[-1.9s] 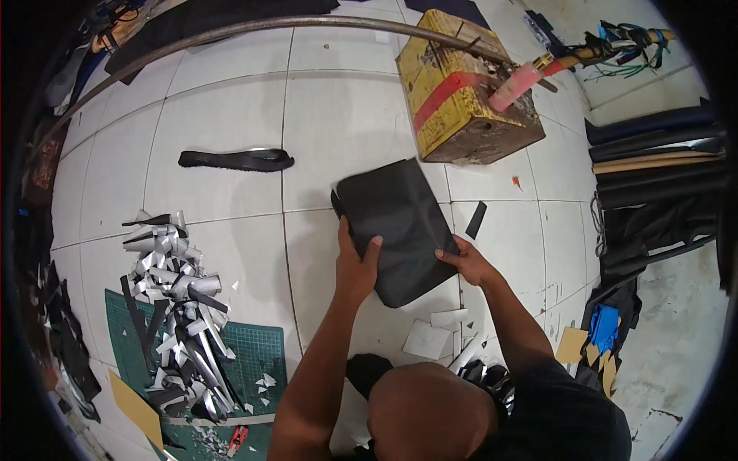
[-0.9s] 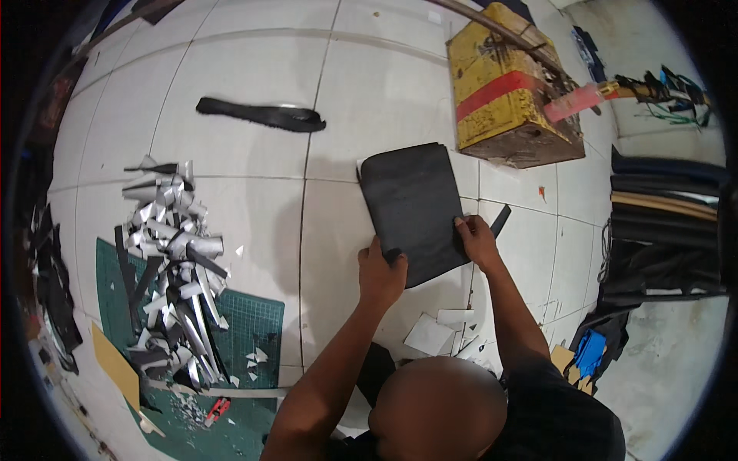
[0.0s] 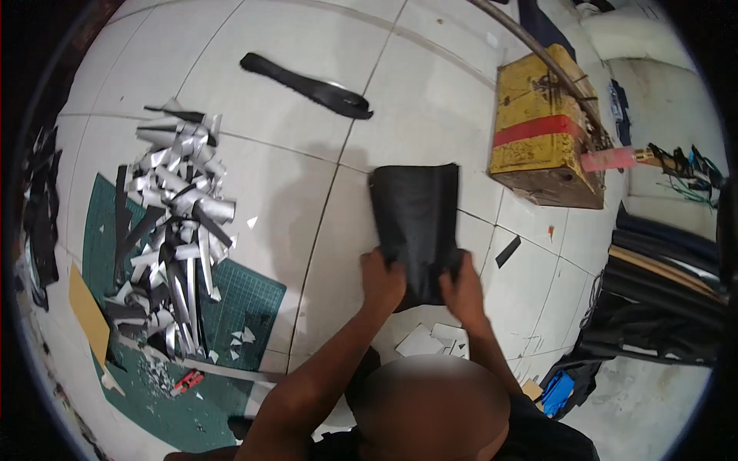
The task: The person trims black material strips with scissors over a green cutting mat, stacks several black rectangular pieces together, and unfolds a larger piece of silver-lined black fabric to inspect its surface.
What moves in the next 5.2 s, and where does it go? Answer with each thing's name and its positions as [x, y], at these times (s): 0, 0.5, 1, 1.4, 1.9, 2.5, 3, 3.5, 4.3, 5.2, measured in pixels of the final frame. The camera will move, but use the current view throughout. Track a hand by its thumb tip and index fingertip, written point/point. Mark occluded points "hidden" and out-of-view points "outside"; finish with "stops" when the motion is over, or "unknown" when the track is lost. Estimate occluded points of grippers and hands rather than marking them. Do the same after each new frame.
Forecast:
stack of black rectangular fabric pieces: [415, 230] [380, 242] [377, 256] [361, 256] [346, 239] [229, 296] [208, 363] [150, 384] [178, 364] [266, 357]
long black fabric strip: [307, 86] [307, 86] [307, 86] [307, 86] [307, 86] [332, 76] [301, 84] [205, 124] [296, 200] [286, 255]
left hand: [402, 261]/[393, 249] [392, 260]/[384, 256] [383, 266]/[382, 264] [358, 255]/[377, 257] [345, 223]/[357, 226] [243, 307]/[238, 293] [217, 367]/[215, 354] [171, 405]/[162, 370] [200, 390]/[182, 348] [274, 365]/[265, 358]
right hand: [445, 269]/[453, 251] [410, 295]/[423, 263] [412, 301]/[406, 280] [399, 308]/[408, 282] [385, 295]/[400, 259] [376, 109]/[386, 100] [328, 108]/[345, 108] [202, 248]/[208, 248] [260, 361]/[268, 344] [294, 363]/[284, 356]

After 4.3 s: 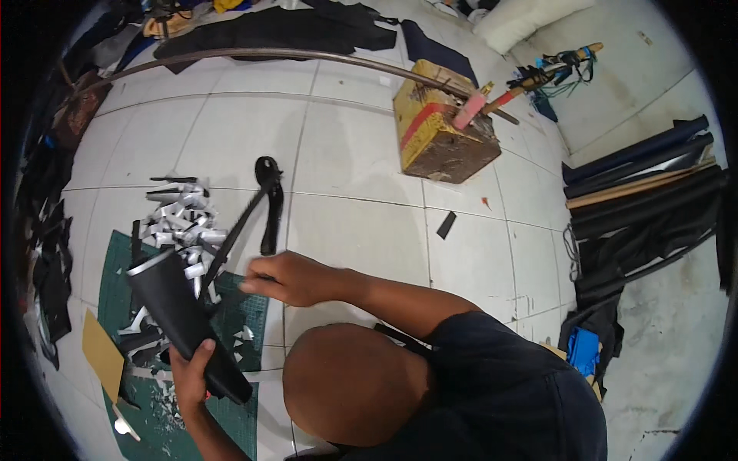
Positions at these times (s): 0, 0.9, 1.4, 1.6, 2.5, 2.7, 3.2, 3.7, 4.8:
stack of black rectangular fabric pieces: [188, 325] [266, 359] [267, 358] [267, 355] [268, 353] [267, 352] [270, 354] [272, 352] [273, 344]
long black fabric strip: [265, 190] [268, 242] [265, 258] [266, 254] [266, 249] [267, 248] [265, 246] [269, 244] [277, 230]
left hand: [204, 339]/[192, 321] [274, 364]/[265, 359] [276, 360]/[270, 359] [276, 353]/[266, 353] [270, 350]/[270, 349] [263, 357]/[261, 357] [273, 352]/[277, 347] [274, 349]/[272, 345] [274, 340]/[275, 338]
right hand: [250, 287]/[256, 284] [291, 358]/[282, 355] [274, 347]/[267, 351] [267, 337]/[262, 338] [275, 349]/[273, 343] [278, 338]/[277, 333] [284, 350]/[280, 345] [276, 342]/[268, 342] [287, 327]/[288, 321]

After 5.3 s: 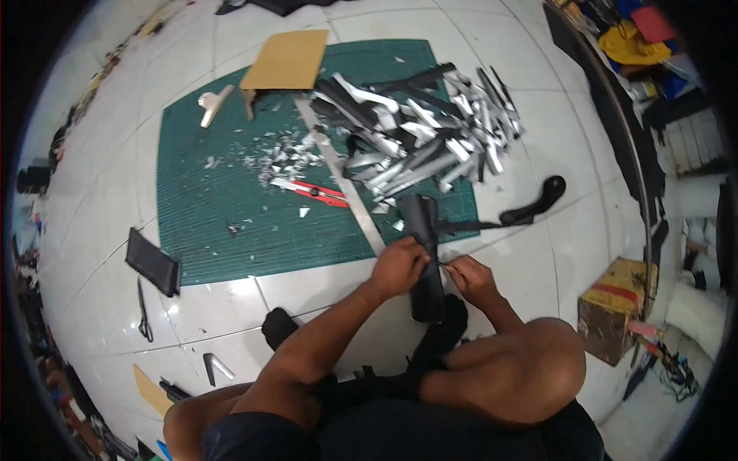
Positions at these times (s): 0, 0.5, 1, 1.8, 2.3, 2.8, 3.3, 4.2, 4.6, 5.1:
black scissors: [144, 312] [148, 310] [151, 309] [137, 330] [380, 87] [484, 222] [462, 229] [463, 224] [468, 232] [430, 275]
left hand: [428, 257]/[425, 257] [216, 201]/[218, 188] [161, 321]/[142, 317] [137, 325]/[136, 327] [388, 111]/[381, 105] [487, 246]/[489, 232] [470, 233]/[476, 237] [473, 223]/[486, 229] [443, 246]/[444, 234] [421, 237]/[423, 232]
right hand: [452, 265]/[456, 264] [448, 268]/[451, 254] [530, 260]/[537, 253] [536, 226]/[541, 227] [407, 174]/[405, 151] [467, 254]/[468, 238] [452, 267]/[451, 253] [498, 276]/[467, 250] [474, 281]/[476, 273] [465, 313]/[485, 299]

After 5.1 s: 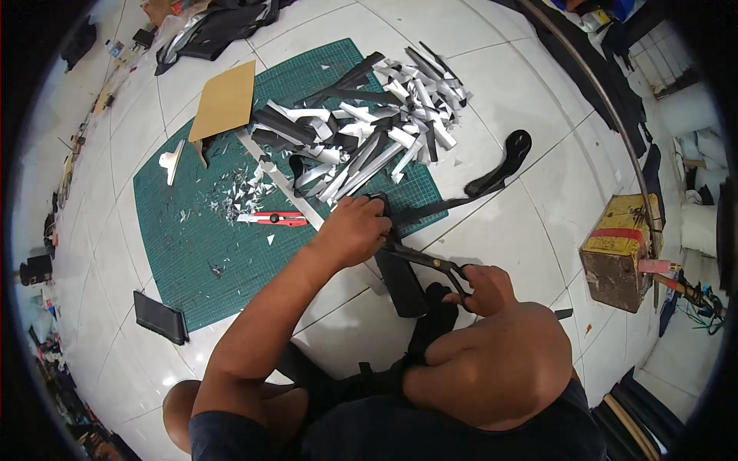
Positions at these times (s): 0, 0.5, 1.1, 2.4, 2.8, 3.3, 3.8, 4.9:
stack of black rectangular fabric pieces: [395, 260] [400, 254] [410, 242] [186, 450] outside [233, 454] stops
black scissors: [429, 262] [502, 251] [488, 263] [488, 263] hidden hidden hidden hidden
left hand: [380, 233]/[382, 228] [419, 255]/[392, 227] [411, 235]/[390, 225] [179, 439]/[178, 437] [221, 454]/outside [252, 422]/[241, 429] [255, 401]/[251, 412] [275, 415]/[269, 415]
right hand: [453, 297]/[471, 277] [496, 271]/[504, 271] [456, 244]/[458, 220] [367, 137]/[360, 117] [359, 129]/[348, 111] [403, 144]/[398, 130] [325, 145]/[320, 130] [168, 406]/[164, 398]

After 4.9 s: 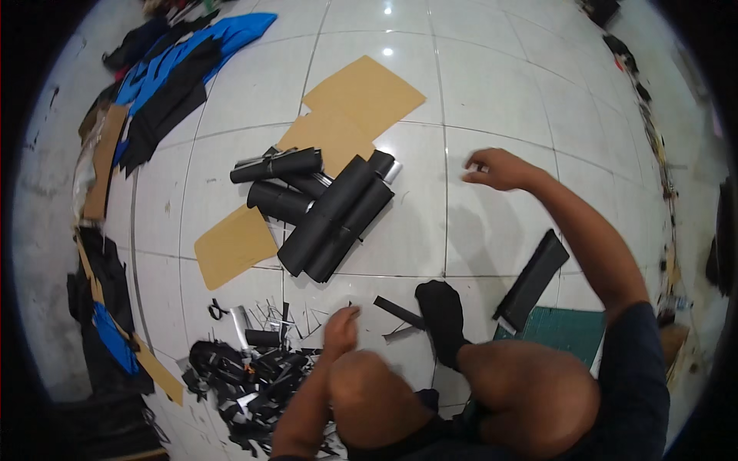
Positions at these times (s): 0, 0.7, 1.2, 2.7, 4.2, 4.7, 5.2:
tan cardboard templates with rounded corners: [234, 245] [239, 245] [254, 270] [475, 154] hidden hidden hidden
pile of tan cardboard sheets: [352, 113] [362, 102] [365, 104] [545, 156] stops
folded black fabric panel: [532, 280] [532, 280] [532, 280] [532, 280] [589, 245] [596, 240] [596, 240]
left hand: [352, 316]/[354, 304] [252, 247]/[225, 210] [251, 267]/[225, 250] [443, 141]/[437, 136] [317, 323]/[302, 312] [314, 291]/[299, 285] [344, 272]/[320, 253]
right hand: [469, 176]/[475, 167] [358, 112]/[369, 98] [399, 106]/[422, 93] [508, 205]/[498, 171] [598, 274]/[616, 271] [488, 444]/[494, 440] outside

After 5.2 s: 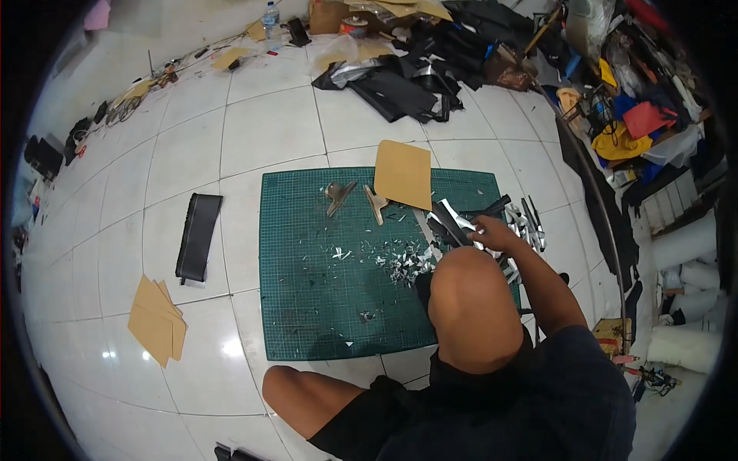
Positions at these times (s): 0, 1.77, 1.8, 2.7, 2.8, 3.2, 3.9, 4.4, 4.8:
large silver-lined black fabric piece: [404, 92] [404, 92] [404, 92] [403, 95] [402, 96] [400, 98] [399, 94] [381, 131] [323, 267]
left hand: [305, 451]/outside [361, 301]/[327, 280] [362, 302]/[327, 282] [363, 317]/[327, 300] unknown
right hand: [470, 234]/[475, 221] [482, 257]/[489, 251] [475, 242]/[481, 236] [427, 104]/[432, 99] [429, 102]/[434, 96] [429, 104]/[436, 93] [423, 101]/[428, 96] [413, 140]/[412, 131] [354, 260]/[356, 251]

